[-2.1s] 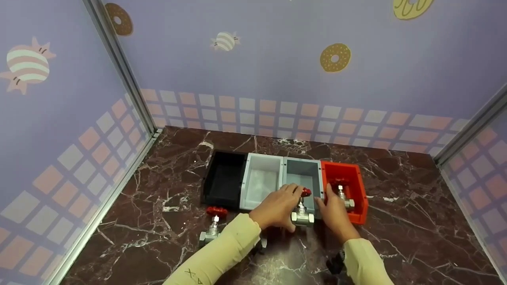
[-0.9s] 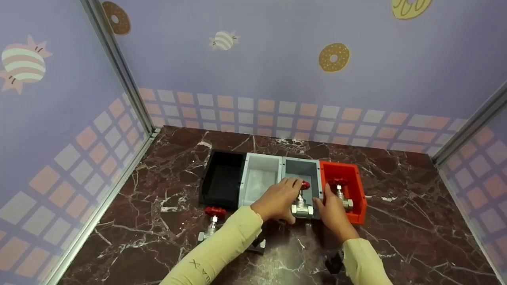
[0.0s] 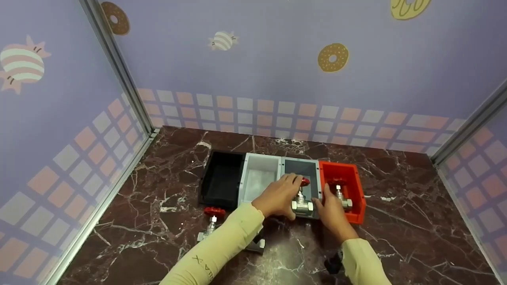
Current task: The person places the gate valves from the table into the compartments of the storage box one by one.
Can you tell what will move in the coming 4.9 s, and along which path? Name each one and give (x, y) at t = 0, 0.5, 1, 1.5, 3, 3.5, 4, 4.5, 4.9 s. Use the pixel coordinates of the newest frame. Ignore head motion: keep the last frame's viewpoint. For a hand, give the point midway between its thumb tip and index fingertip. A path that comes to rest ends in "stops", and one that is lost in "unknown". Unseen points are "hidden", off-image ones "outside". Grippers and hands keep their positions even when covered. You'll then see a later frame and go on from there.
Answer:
left hand: (296, 194) (295, 191) (295, 190) (295, 189) (295, 185) stops

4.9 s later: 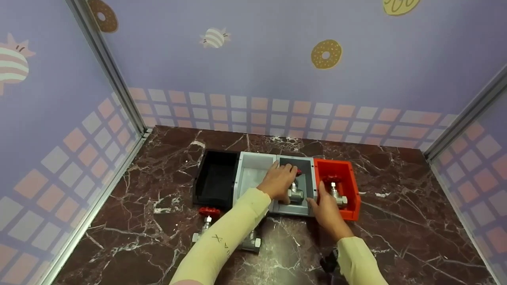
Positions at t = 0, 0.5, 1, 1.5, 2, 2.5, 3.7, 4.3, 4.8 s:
right hand: (312, 186) (312, 186) (311, 186) (312, 186) (312, 186) (312, 186) (312, 185) (315, 180) (314, 176)

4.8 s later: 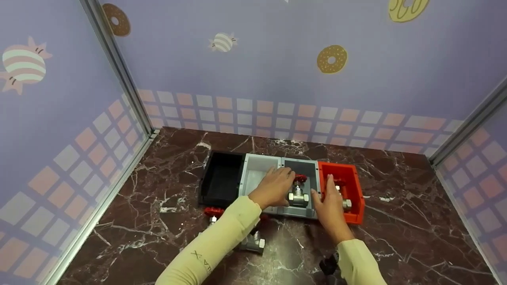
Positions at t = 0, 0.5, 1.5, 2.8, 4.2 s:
left hand: (289, 186) (285, 189) (276, 194) (267, 206) (260, 218)
right hand: (318, 178) (314, 179) (300, 181) (293, 184) (285, 185)

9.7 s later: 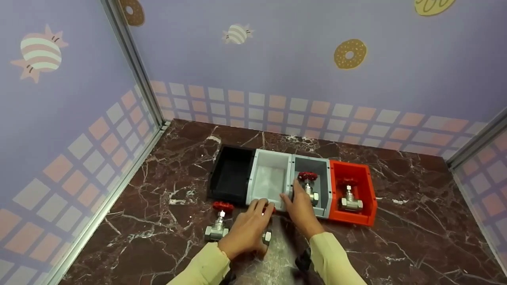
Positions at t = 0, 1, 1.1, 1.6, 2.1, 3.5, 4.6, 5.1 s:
silver gate valve with red handwheel: (262, 228) (263, 217) (263, 216) (265, 210) (266, 204) (269, 195) (270, 189) (270, 187)
left hand: (268, 223) (268, 211) (268, 209) (269, 204) (271, 200) (274, 190) (275, 185) (275, 182)

